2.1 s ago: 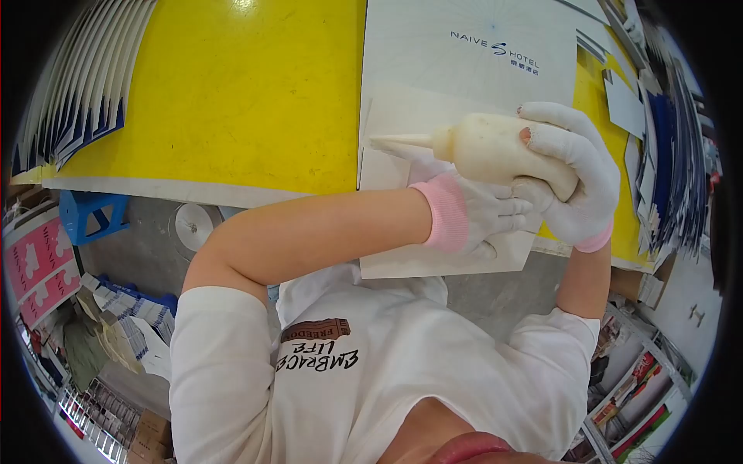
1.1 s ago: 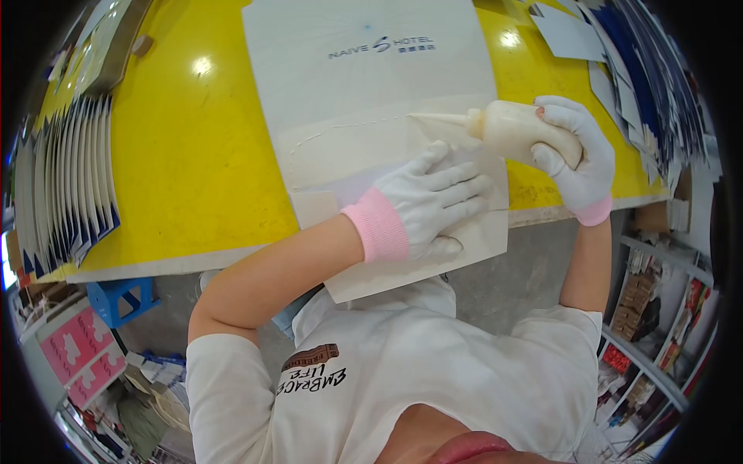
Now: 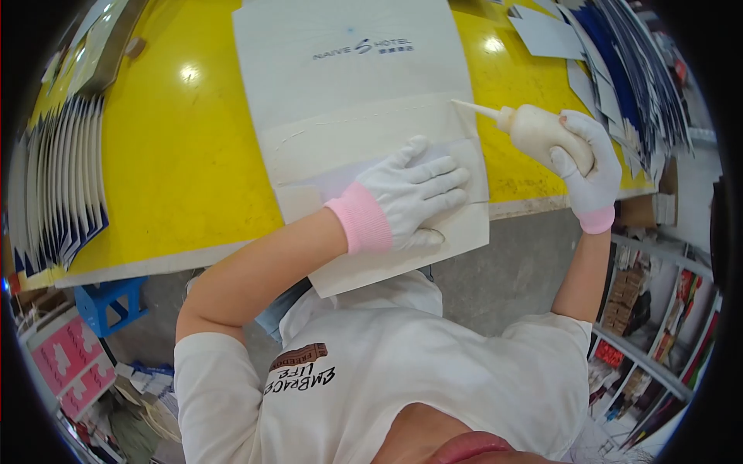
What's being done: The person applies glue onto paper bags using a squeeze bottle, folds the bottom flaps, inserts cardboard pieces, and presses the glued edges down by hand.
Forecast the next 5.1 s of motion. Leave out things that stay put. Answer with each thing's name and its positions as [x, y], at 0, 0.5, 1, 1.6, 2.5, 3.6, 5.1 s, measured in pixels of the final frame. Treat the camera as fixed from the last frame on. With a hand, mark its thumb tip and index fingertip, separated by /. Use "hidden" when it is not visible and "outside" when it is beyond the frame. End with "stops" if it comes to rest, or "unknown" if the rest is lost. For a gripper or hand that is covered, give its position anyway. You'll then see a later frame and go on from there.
glue squeeze bottle: [541, 135] [514, 129] [465, 265] [388, 283] [503, 270] [558, 259] [587, 130]
left hand: [436, 238]/[461, 193] [435, 228]/[460, 193] [433, 197]/[453, 188] [439, 195]/[459, 183] [432, 201]/[452, 186] [429, 195]/[454, 182] [242, 205]/[234, 134]
right hand: [550, 149]/[564, 121] [534, 147]/[547, 105] [493, 301]/[498, 234] [413, 313]/[421, 258] [519, 284]/[526, 252] [568, 274]/[580, 245] [474, 151]/[473, 79]

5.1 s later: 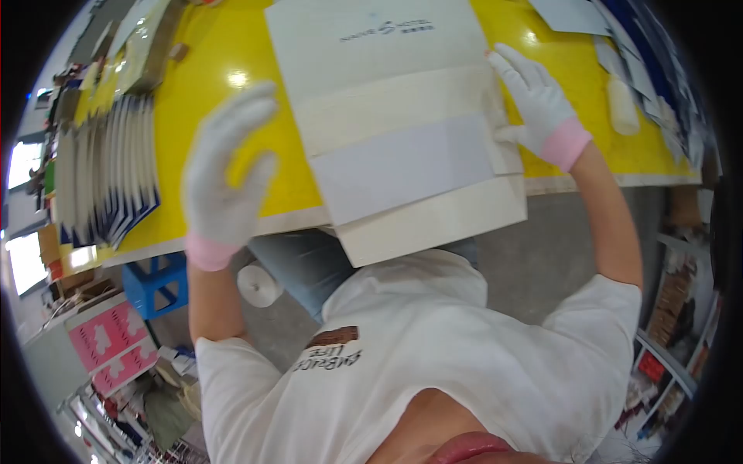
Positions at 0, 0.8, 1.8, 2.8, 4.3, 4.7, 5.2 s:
white and blue paper bag: [397, 104] [399, 104] [392, 123] [198, 136] hidden hidden hidden
white and blue paper bag: hidden hidden hidden outside outside outside [313, 70]
left hand: [279, 167]/[270, 103] [336, 170]/[342, 137] [358, 229]/[335, 174] [142, 204]/[142, 197] [328, 9]/outside [294, 87]/[273, 73] [218, 166]/[206, 136]
right hand: [506, 125]/[492, 52] [494, 122]/[484, 88] [506, 174]/[504, 130] [253, 215]/[210, 186] outside [501, 29]/[505, 26] [516, 109]/[475, 86]

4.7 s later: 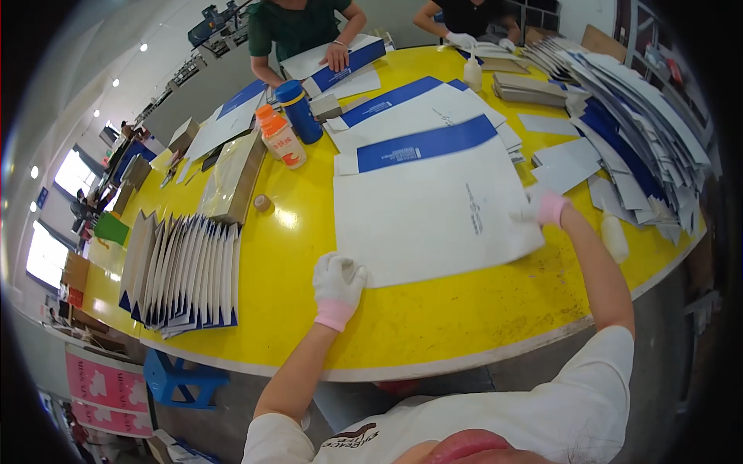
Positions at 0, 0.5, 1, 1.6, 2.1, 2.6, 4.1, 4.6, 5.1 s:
white and blue paper bag: [432, 206] [391, 288] [381, 321] [352, 334] [368, 308] [381, 325] [360, 333] [411, 282] [426, 298]
left hand: [361, 273]/[346, 258] [297, 321]/[288, 294] [293, 348]/[304, 331] [251, 328]/[269, 312] [297, 346]/[284, 333] [463, 336]/[466, 304] [284, 360]/[289, 340] outside [322, 216]/[329, 231]
right hand: [512, 217]/[515, 210] [516, 294]/[490, 278] [418, 345]/[400, 324] [504, 350]/[489, 326] [473, 267]/[481, 261] [476, 331]/[506, 292] [525, 294]/[518, 246] [494, 127]/[502, 125] [464, 187]/[467, 181]

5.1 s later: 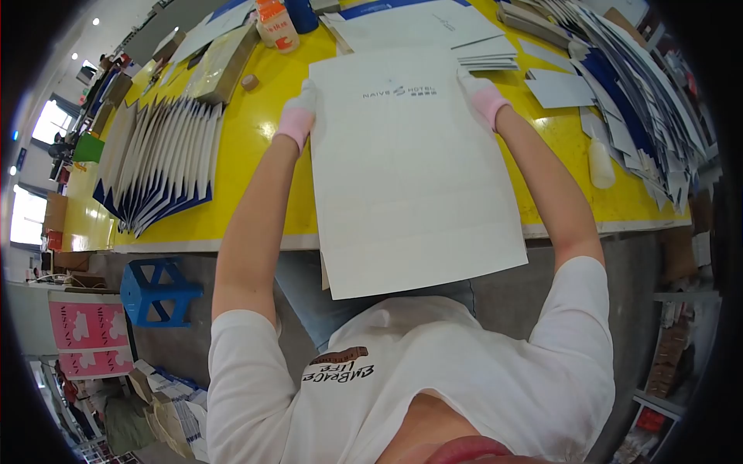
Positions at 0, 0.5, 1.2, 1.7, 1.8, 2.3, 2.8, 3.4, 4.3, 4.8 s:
white and blue paper bag: [412, 168] [408, 181] [400, 199] [397, 192] [397, 191] [397, 192] [400, 191] [397, 199] [397, 186] [394, 187]
left hand: [314, 80]/[317, 101] [322, 104]/[312, 98] [369, 158]/[337, 127] [320, 252]/[337, 232] [317, 245]/[336, 225] [336, 243]/[341, 226] [333, 233]/[331, 215] [315, 271]/[326, 255] [327, 224]/[330, 220] [404, 191]/[409, 163]
right hand: [458, 75]/[461, 74] [454, 99]/[461, 89] [431, 183]/[438, 138] [497, 218]/[475, 191] [498, 214]/[473, 187] [481, 217]/[473, 197] [487, 217]/[485, 202] [492, 204]/[486, 192] [475, 197]/[475, 194] [422, 202]/[424, 184]

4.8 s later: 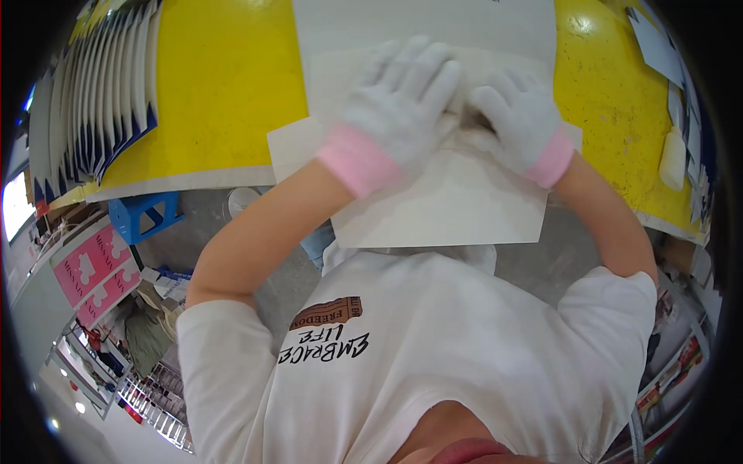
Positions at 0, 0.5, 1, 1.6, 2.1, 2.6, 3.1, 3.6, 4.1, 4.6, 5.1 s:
white and blue paper bag: [430, 99] [428, 105] [437, 63] [427, 57] [435, 73] [432, 53] [431, 57] [434, 61] [443, 80] [446, 72] [440, 67]
grey cardboard strip: [657, 49] [657, 49] hidden hidden [475, 162] [462, 157] [448, 128] [470, 142] [441, 136] [435, 138] [435, 138]
left hand: [447, 110]/[465, 70] [333, 96]/[334, 56] [337, 117]/[321, 62] [357, 126]/[322, 69] [295, 138]/[276, 100] [306, 152]/[282, 118] [309, 153]/[286, 124] [343, 165]/[324, 136] [342, 176]/[346, 154] [379, 204]/[369, 176] [380, 201]/[371, 174]
right hand: [469, 130]/[480, 105] [424, 113]/[407, 76] [527, 136]/[557, 75] unknown

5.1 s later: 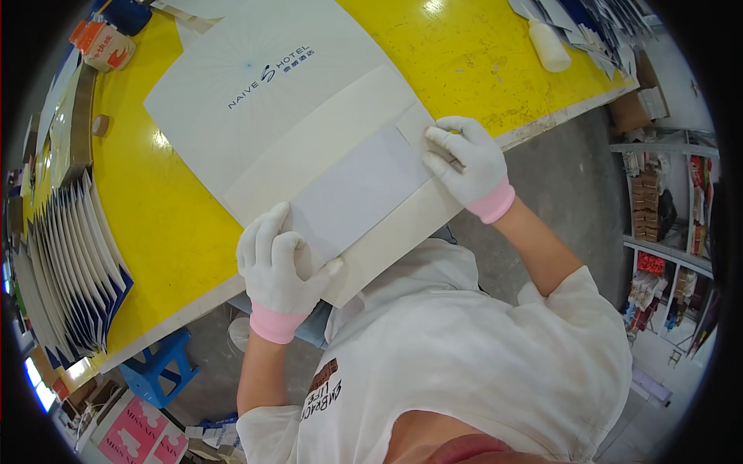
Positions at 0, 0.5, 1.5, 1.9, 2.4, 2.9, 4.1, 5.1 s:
glue squeeze bottle: [548, 45] [548, 45] [545, 34] [303, 171] [261, 170] [300, 113] [492, 75] [375, 271]
left hand: [322, 261]/[297, 243] [401, 213]/[383, 167] [417, 220]/[421, 163] [421, 214]/[428, 162] [412, 216]/[422, 167] [406, 215]/[416, 161] [407, 217]/[423, 166] [403, 186]/[417, 161]
right hand: [427, 155]/[433, 131] [421, 156]/[421, 131] [562, 32]/[540, 16] [357, 189]/[296, 123] [299, 181]/[260, 128] [334, 122]/[305, 75] [509, 90]/[502, 48] [404, 295]/[385, 247]

